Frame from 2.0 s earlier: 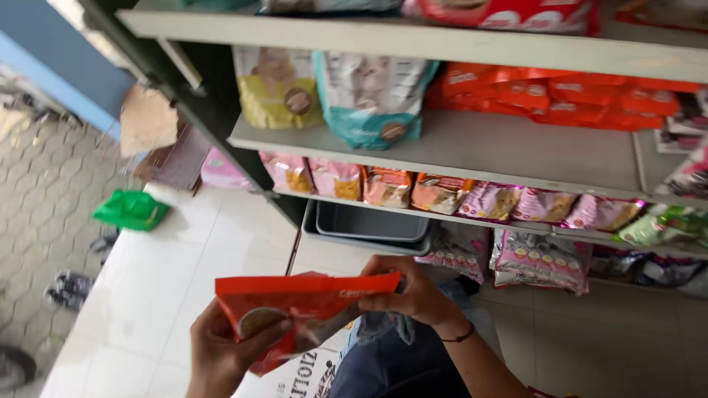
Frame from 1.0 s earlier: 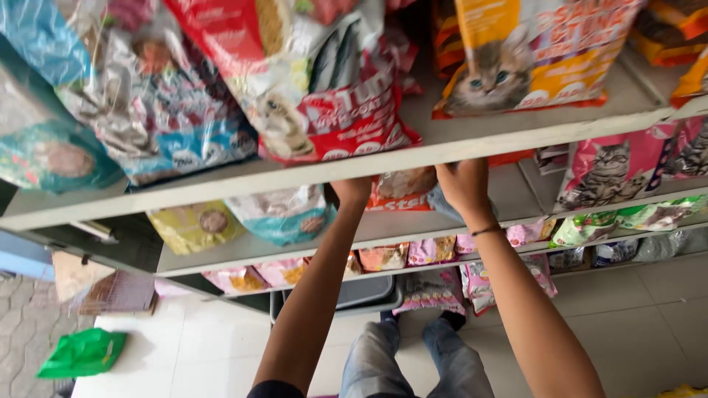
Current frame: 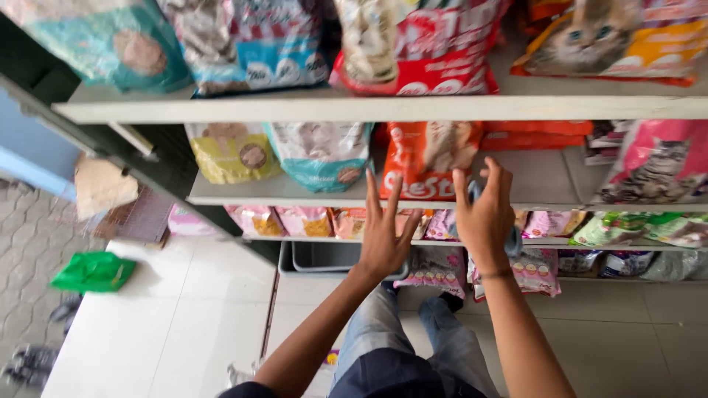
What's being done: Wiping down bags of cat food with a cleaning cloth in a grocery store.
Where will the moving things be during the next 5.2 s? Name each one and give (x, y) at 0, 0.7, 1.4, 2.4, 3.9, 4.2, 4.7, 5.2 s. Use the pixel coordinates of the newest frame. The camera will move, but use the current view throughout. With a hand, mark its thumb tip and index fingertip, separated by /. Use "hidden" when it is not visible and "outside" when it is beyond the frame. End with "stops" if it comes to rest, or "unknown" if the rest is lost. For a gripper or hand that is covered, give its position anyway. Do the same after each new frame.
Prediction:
orange Chester cat food bag: hidden outside (225, 385) (562, 144) (556, 136) stops
blue cleaning cloth: (492, 221) outside (305, 394) (590, 177) (611, 224) (567, 264) (520, 290) (490, 271)
left hand: (417, 213)/(396, 176) outside outside (555, 128)/(553, 107) (583, 220)/(574, 214) (529, 248)/(517, 244) (471, 300)/(498, 269) (484, 295)/(503, 279)
right hand: (453, 174)/(482, 163) outside (256, 397)/(247, 360) (577, 127)/(597, 112) (646, 175)/(615, 162) (594, 243)/(566, 239) (581, 340)/(535, 305) (534, 310)/(504, 269)

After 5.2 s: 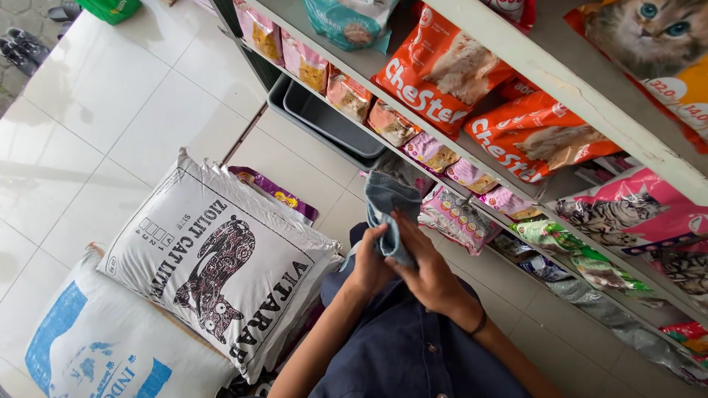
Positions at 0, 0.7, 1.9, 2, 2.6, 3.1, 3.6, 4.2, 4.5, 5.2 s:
blue cleaning cloth: (392, 212) (401, 205) (502, 248) (509, 257) (501, 261) (428, 225) (442, 205) (447, 214) (429, 250) (436, 262)
left hand: (379, 226)/(406, 225) (373, 220)/(385, 209) (471, 246)/(461, 243) (487, 252)/(478, 240) (477, 266)/(459, 241) (413, 215)/(408, 197) (441, 172)/(443, 158) (470, 164)/(470, 144) (481, 189)/(484, 171) (514, 209)/(515, 191)
right hand: (387, 258)/(394, 217) (413, 221)/(420, 189) (511, 241)/(503, 224) (517, 247)/(503, 234) (511, 244)/(499, 234) (435, 221)/(432, 207) (454, 201)/(461, 192) (462, 214)/(467, 207) (443, 249)/(437, 242) (449, 261)/(444, 254)

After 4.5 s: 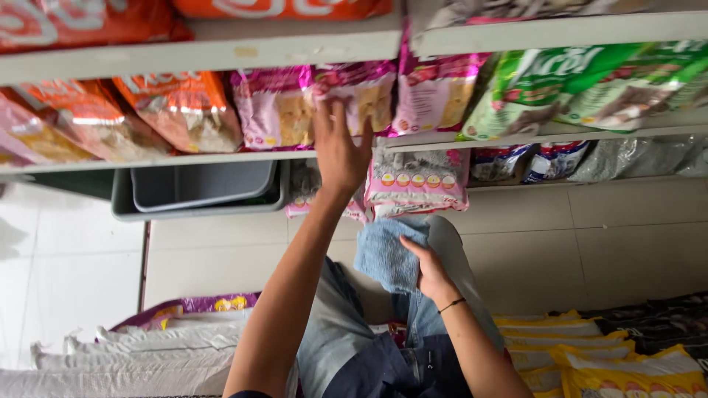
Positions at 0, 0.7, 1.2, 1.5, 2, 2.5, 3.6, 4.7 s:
blue cleaning cloth: (389, 254) (413, 261) (451, 247) (452, 251) (444, 273) (391, 301) (416, 276) (372, 245)
pink Excel cat food bag: (437, 94) (448, 102) (431, 146) (408, 250) (390, 274) (394, 264) (372, 279) (378, 283)
left hand: (369, 120)/(346, 92) (435, 113)/(411, 85) (409, 184)/(386, 161) (396, 282)/(382, 256) (387, 293)/(392, 277) (386, 292)/(384, 267) (375, 300)/(378, 280) (344, 283)/(376, 268)
right hand: (405, 239)/(393, 236) (428, 248)/(415, 243) (473, 241)/(456, 228) (433, 268)/(434, 247) (428, 287)/(428, 270) (370, 335)/(359, 294) (410, 285)/(407, 282) (366, 269)/(366, 237)

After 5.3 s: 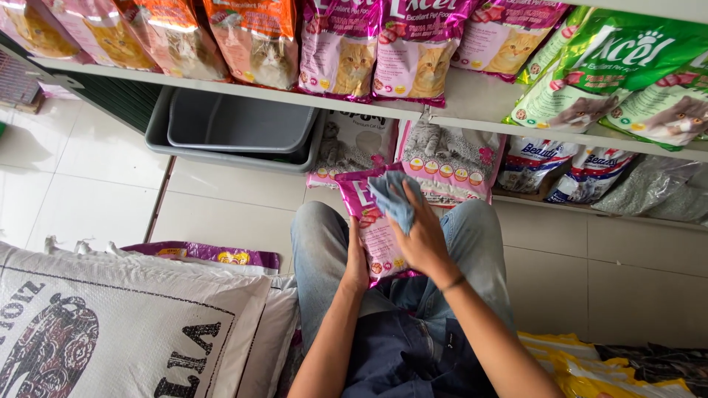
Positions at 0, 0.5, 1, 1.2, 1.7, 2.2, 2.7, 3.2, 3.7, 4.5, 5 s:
blue cleaning cloth: (393, 197) (398, 194) (449, 233) (427, 233) (393, 239) (368, 199) (365, 258) (370, 246) (375, 196) (349, 269) (368, 203)
pink Excel cat food bag: (382, 227) (374, 221) (388, 217) (393, 212) (351, 244) (375, 256) (367, 235) (360, 234) (352, 235) (361, 238) (359, 238)
left hand: (354, 220)/(386, 214) (344, 220)/(370, 209) (362, 222)/(383, 215) (371, 221)/(351, 203) (351, 230)/(381, 218) (363, 234)/(370, 213) (364, 234)/(384, 214) (350, 233)/(365, 213) (355, 225)/(378, 208) (337, 238)/(377, 218) (343, 237)/(354, 219)
right hand: (387, 217)/(390, 188) (389, 208)/(396, 187) (418, 246)/(423, 224) (411, 251)/(423, 232) (384, 262)/(394, 223) (347, 217)/(348, 181) (339, 298)/(333, 250) (351, 279)/(351, 237) (371, 206)/(376, 182) (323, 309)/(318, 267) (366, 227)/(368, 192)

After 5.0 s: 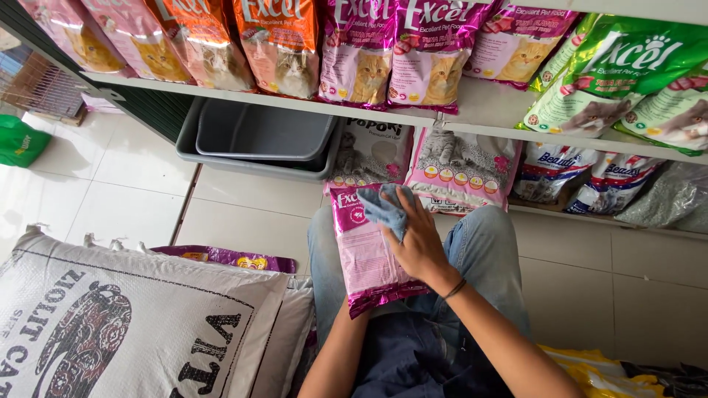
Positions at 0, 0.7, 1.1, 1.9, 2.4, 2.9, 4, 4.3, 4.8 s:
blue cleaning cloth: (383, 208) (388, 255) (390, 294) (269, 299) (504, 149) (459, 93) (472, 234) (508, 222) (423, 225)
pink Excel cat food bag: (374, 245) (375, 228) (251, 301) outside (122, 332) stops
pink Excel cat food bag: (431, 53) (431, 53) (431, 53) (431, 53) (431, 53) (422, 65) (421, 234) stops
left hand: (358, 245)/(369, 227) (356, 229)/(391, 227) (320, 263)/(260, 225) outside (422, 161)/(407, 120) (418, 82)/(397, 53) (397, 217)/(402, 206) (392, 230)/(407, 232) (382, 226)/(405, 215)
right hand: (381, 231)/(383, 198) (368, 289)/(382, 238) (351, 324)/(350, 268) (262, 308)/(269, 302) (494, 142)/(494, 122) (445, 101)/(441, 98) (460, 221)/(453, 221) (514, 211)/(514, 185) (396, 245)/(410, 206)

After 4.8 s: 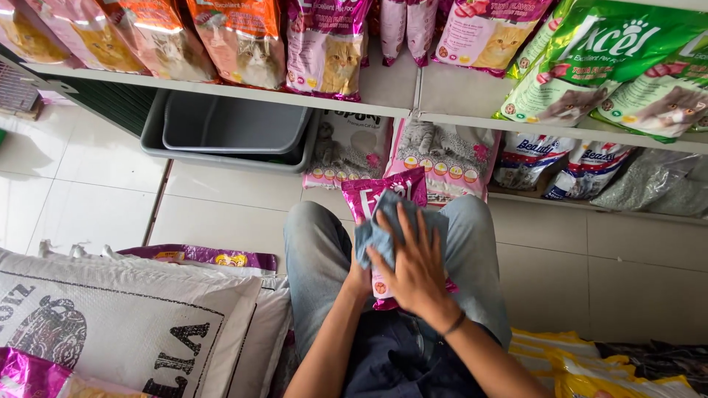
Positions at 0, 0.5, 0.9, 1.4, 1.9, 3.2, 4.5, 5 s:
blue cleaning cloth: (396, 230) (374, 239) (368, 243) (382, 212) (399, 202) (401, 231) (362, 255) (371, 234)
pink Excel cat food bag: (396, 238) (401, 232) (399, 234) (393, 252) (399, 249) (380, 242) (363, 225) (373, 240)
left hand: (359, 226)/(382, 214) (352, 256)/(358, 229) (361, 240)/(365, 220) (361, 224)/(396, 219) (356, 221)/(392, 217) (334, 219)/(378, 210) (354, 233)/(367, 223) (363, 230)/(386, 224)
right hand: (369, 252)/(383, 210) (345, 272)/(343, 232) (347, 270)/(348, 229) (383, 222)/(394, 189) (404, 203)/(407, 187) (401, 244)/(409, 218) (355, 282)/(378, 239) (368, 255)/(377, 227)

